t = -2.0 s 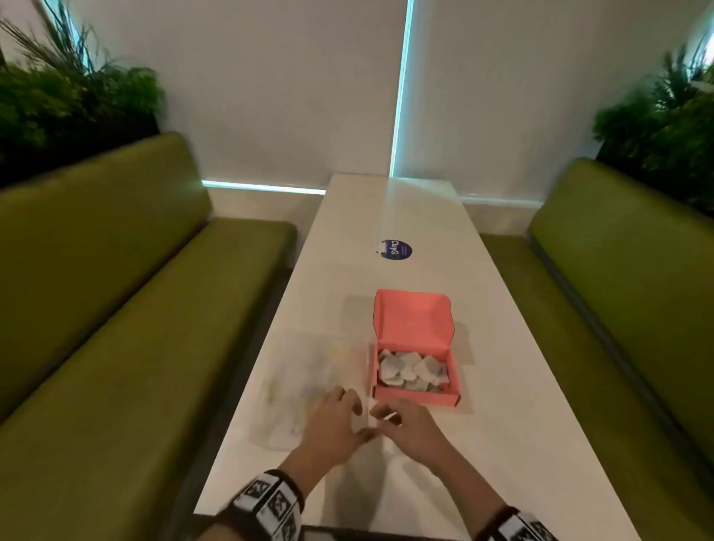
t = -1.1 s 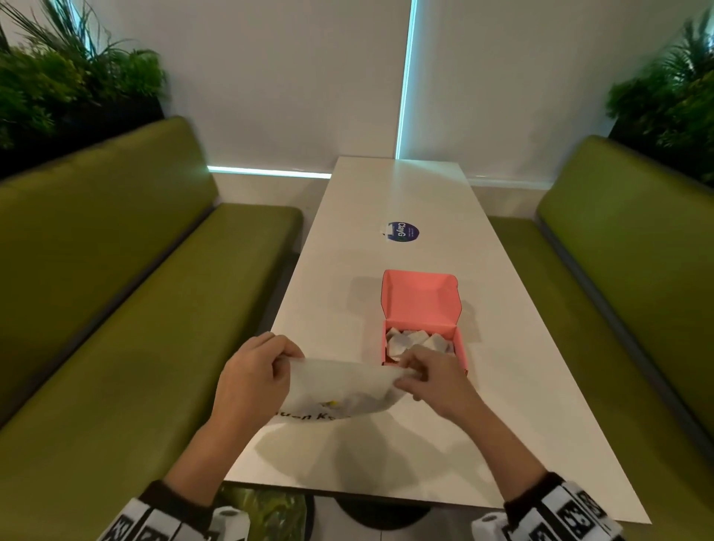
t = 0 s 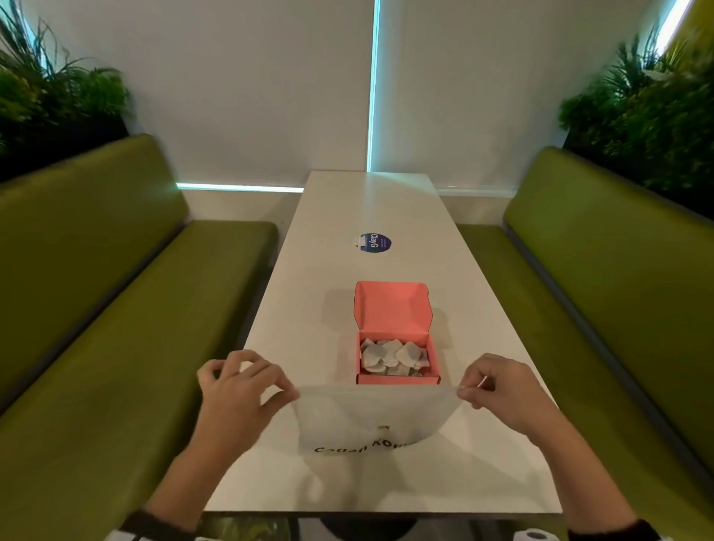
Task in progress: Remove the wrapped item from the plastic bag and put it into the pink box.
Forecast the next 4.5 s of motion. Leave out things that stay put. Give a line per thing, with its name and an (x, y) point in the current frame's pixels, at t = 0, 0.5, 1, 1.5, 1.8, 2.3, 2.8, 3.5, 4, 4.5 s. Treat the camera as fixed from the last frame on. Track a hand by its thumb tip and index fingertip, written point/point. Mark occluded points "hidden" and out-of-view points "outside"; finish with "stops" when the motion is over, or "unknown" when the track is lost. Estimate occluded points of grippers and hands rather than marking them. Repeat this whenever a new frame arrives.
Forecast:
translucent plastic bag: (374, 418) (382, 422) (364, 422) (366, 412) (372, 428) (374, 428) (380, 420) (328, 393) (289, 373) (289, 373)
bunch of tea bags with yellow tags: hidden hidden hidden hidden (380, 438) (370, 426) (375, 392) (424, 346) (409, 359) (338, 353)
left hand: (301, 386)/(288, 397) (356, 389)/(336, 407) (361, 384)/(356, 399) (344, 429)/(361, 388) (357, 434)/(373, 394) (348, 474)/(377, 404) (339, 430)/(360, 361) (307, 358)/(314, 313) (359, 358)/(357, 329) (353, 344)/(356, 340)
right hand: (458, 394)/(467, 396) (453, 386)/(436, 373) (379, 409)/(375, 381) (403, 450)/(386, 400) (390, 485)/(393, 468) (381, 427)/(382, 413) (390, 375)/(370, 374) (433, 340)/(419, 337) (412, 356)/(402, 345) (377, 369)/(364, 364)

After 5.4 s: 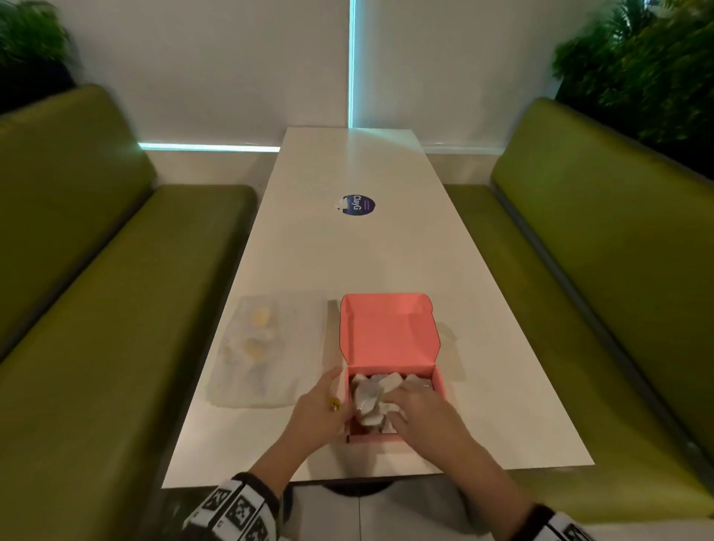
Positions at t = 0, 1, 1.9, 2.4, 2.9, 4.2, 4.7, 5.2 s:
bunch of tea bags with yellow tags: (335, 405) (332, 394) (332, 401) (331, 402) (331, 405) (354, 376) (359, 374) hidden
white tea bag: hidden (402, 390) (367, 382) (359, 376) (359, 377) hidden (369, 394) (370, 387)
white tea bag: hidden hidden hidden hidden hidden (395, 368) (434, 325) (418, 370)
left hand: (354, 396)/(345, 360) (354, 383)/(343, 394) (351, 407)/(342, 374) (350, 406)/(339, 374) (353, 401)/(341, 377) (379, 374)/(379, 353) (372, 375)/(374, 366) (372, 379)/(371, 368)
right hand: (389, 406)/(377, 391) (410, 375)/(399, 374) (373, 369)/(370, 370) (362, 363)/(363, 343) (371, 393)/(369, 381) (406, 347)/(399, 350) (432, 327)/(430, 330) (420, 355)/(422, 357)

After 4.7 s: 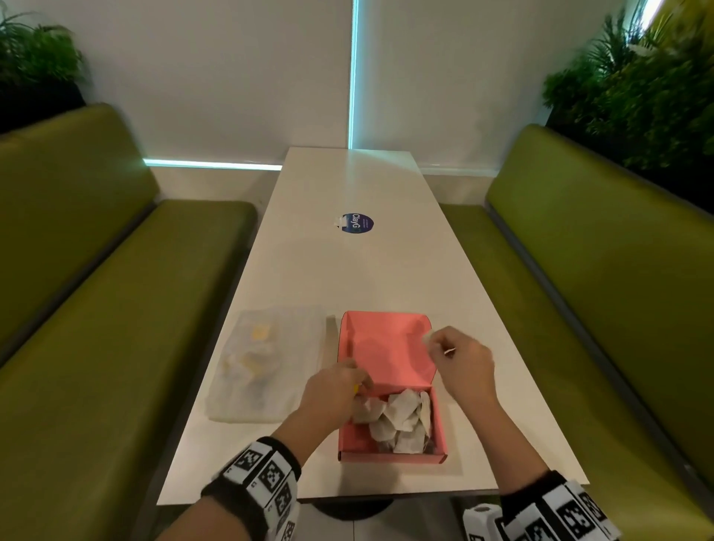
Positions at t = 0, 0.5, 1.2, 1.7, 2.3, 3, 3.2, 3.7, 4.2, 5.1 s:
bunch of tea bags with yellow tags: (357, 389) hidden hidden (355, 368) (345, 363) (339, 362) (339, 356) (348, 378) (343, 382) (321, 417)
white tea bag: (367, 409) (368, 402) (359, 393) hidden hidden hidden hidden hidden hidden hidden
white tea bag: (431, 341) (415, 385) (402, 397) (379, 377) (372, 368) (361, 368) (363, 362) (373, 389) (367, 394) (354, 397)
left hand: (370, 390)/(372, 381) (370, 394)/(369, 383) (363, 356)/(364, 354) (379, 359)/(377, 369) (369, 350)/(370, 362) (359, 348)/(360, 363) (356, 342)/(357, 361) (373, 366)/(372, 378) (367, 368)/(364, 361) (338, 421)/(327, 390)
right hand: (429, 343)/(427, 346) (417, 370)/(419, 373) (415, 387)/(406, 377) (391, 399)/(383, 388) (369, 409)/(361, 384) (377, 372)/(372, 389) (360, 416)/(359, 431) (377, 383)/(374, 391) (366, 381)/(365, 373) (357, 386)/(346, 384)

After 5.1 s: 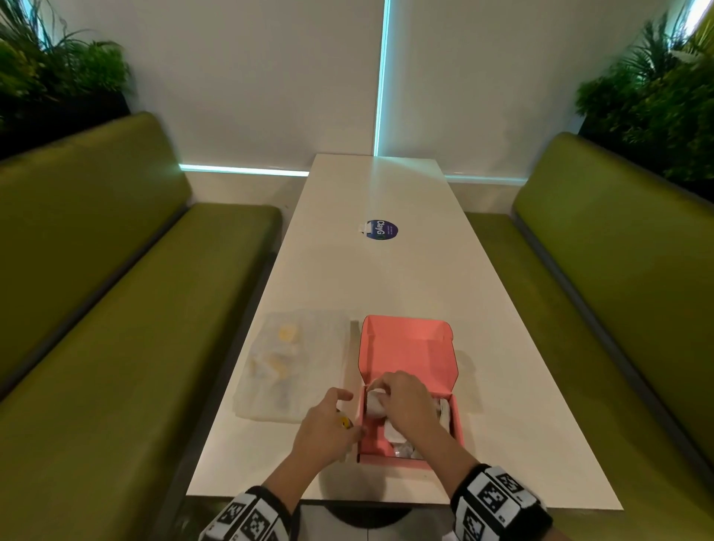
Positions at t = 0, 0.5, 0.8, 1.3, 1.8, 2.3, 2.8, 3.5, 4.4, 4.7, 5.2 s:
bunch of tea bags with yellow tags: (345, 421) (345, 421) (345, 421) (344, 423) (343, 408) (357, 403) (352, 409) (345, 418) (346, 412) (346, 406) (375, 394)
white tea bag: hidden hidden hidden hidden (403, 392) (398, 420) (380, 412) (374, 403) stops
left hand: (361, 426)/(351, 395) (360, 425)/(351, 398) (363, 427)/(357, 407) (367, 424)/(356, 407) (363, 407)/(360, 407) (367, 406)/(372, 391) (373, 382)/(370, 368) (360, 412)/(356, 386) (367, 407)/(358, 405) (363, 401)/(364, 399) (399, 386)/(401, 370)
right hand: (380, 392)/(369, 389) (398, 388)/(390, 377) (382, 408)/(368, 395) (389, 435)/(395, 411) (421, 380)/(415, 381) (404, 403)/(401, 410) (388, 401)/(384, 401) (386, 420)/(365, 416) (402, 419)/(403, 407) (440, 365)/(439, 369) (430, 360)/(428, 363)

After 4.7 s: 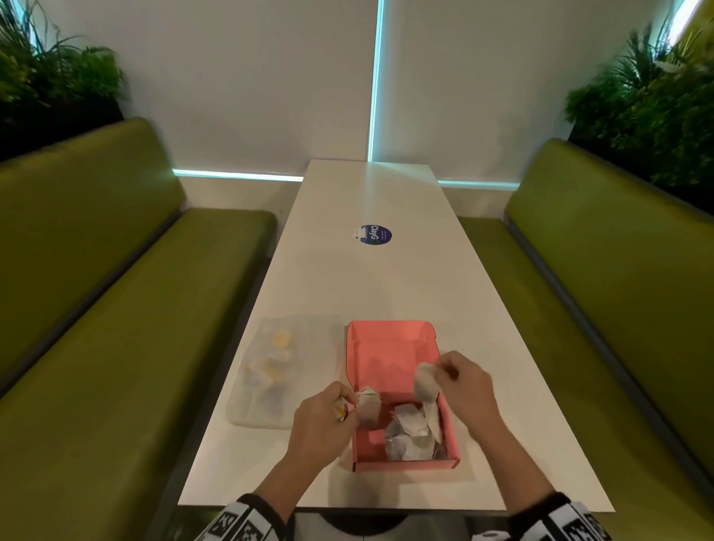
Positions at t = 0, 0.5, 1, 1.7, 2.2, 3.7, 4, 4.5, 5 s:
bunch of tea bags with yellow tags: (340, 412) (368, 400) (361, 408) (341, 434) (342, 435) (342, 421) (379, 418) (392, 408) (376, 395)
white tea bag: (426, 383) (413, 383) (391, 405) (381, 433) (367, 420) (366, 409) stops
white tea bag: hidden hidden hidden hidden hidden (416, 415) (423, 416) (435, 410) (430, 360)
left hand: (357, 407)/(357, 405) (393, 391)/(395, 375) (387, 403)/(390, 407) (363, 434)/(346, 396) (362, 433)/(350, 401) (368, 423)/(352, 395) (408, 415)/(409, 392) (423, 409)/(421, 383) (405, 386)/(402, 365)
right hand: (434, 369)/(433, 373) (424, 365)/(421, 368) (390, 409)/(391, 401) (386, 424)/(384, 432) (378, 405)/(365, 390) (423, 399)/(420, 403) (426, 393)/(414, 387) (430, 398)/(426, 390) (440, 351)/(442, 358)

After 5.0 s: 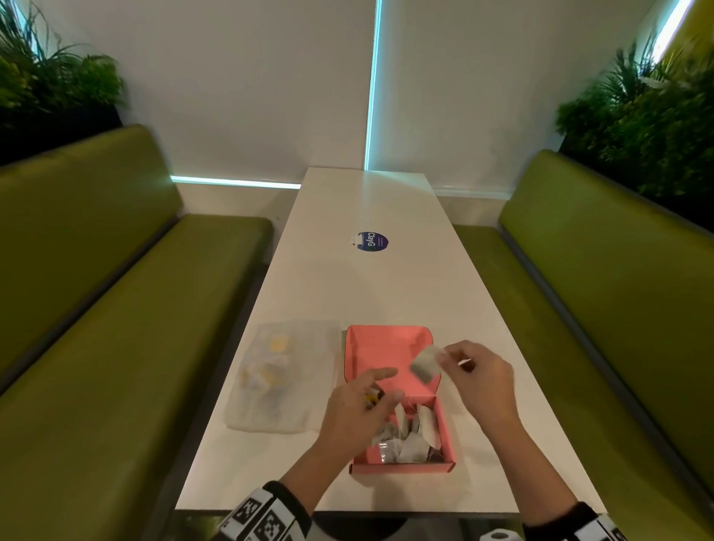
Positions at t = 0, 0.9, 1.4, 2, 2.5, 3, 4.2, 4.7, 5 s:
bunch of tea bags with yellow tags: (374, 398) (364, 406) (339, 439) (343, 446) (342, 445) (339, 441) (365, 411) stops
white tea bag: (426, 364) (395, 399) (371, 426) (365, 425) (363, 428) (363, 428) hidden hidden hidden
white tea bag: hidden hidden hidden hidden hidden (444, 338) (398, 418) (392, 414) (391, 418)
left hand: (402, 389)/(400, 369) (387, 391)/(389, 389) (369, 449)/(347, 400) (363, 455)/(344, 406) (362, 453)/(343, 408) (360, 447)/(343, 405) (399, 400)/(401, 402) (388, 398)/(389, 405) (393, 400)/(400, 395)
right hand: (436, 355)/(438, 361) (398, 418)/(393, 409) (379, 425)/(376, 429) (373, 420)/(369, 413) (403, 398)/(415, 388) (449, 342)/(452, 346) (403, 407)/(378, 376) (405, 405)/(406, 414) (411, 383)/(411, 396)

